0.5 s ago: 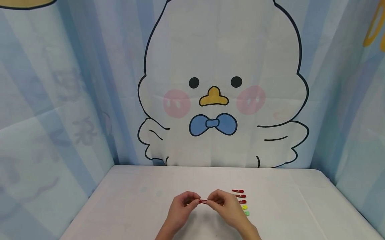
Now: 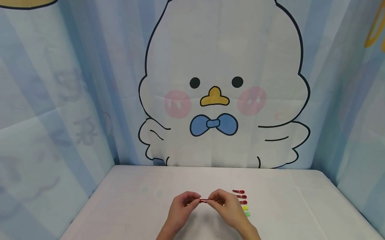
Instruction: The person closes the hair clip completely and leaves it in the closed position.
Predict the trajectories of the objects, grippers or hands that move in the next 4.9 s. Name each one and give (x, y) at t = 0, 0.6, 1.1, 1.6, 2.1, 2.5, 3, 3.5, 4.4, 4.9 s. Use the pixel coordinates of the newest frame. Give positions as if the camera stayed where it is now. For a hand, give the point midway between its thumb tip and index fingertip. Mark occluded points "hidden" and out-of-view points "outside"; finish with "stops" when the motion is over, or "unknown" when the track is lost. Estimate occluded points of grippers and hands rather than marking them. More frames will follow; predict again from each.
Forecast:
red snap hair clip: (205, 201) (204, 201) (205, 201) (205, 201) (205, 201) (205, 202) (206, 200) (210, 196) (222, 184) (232, 182)
left hand: (201, 196) (201, 198) (201, 198) (201, 199) (201, 199) (201, 198) (203, 199) (200, 195) (187, 195) (182, 197)
right hand: (209, 199) (208, 198) (208, 199) (209, 199) (208, 201) (207, 202) (209, 201) (213, 196) (225, 185) (235, 183)

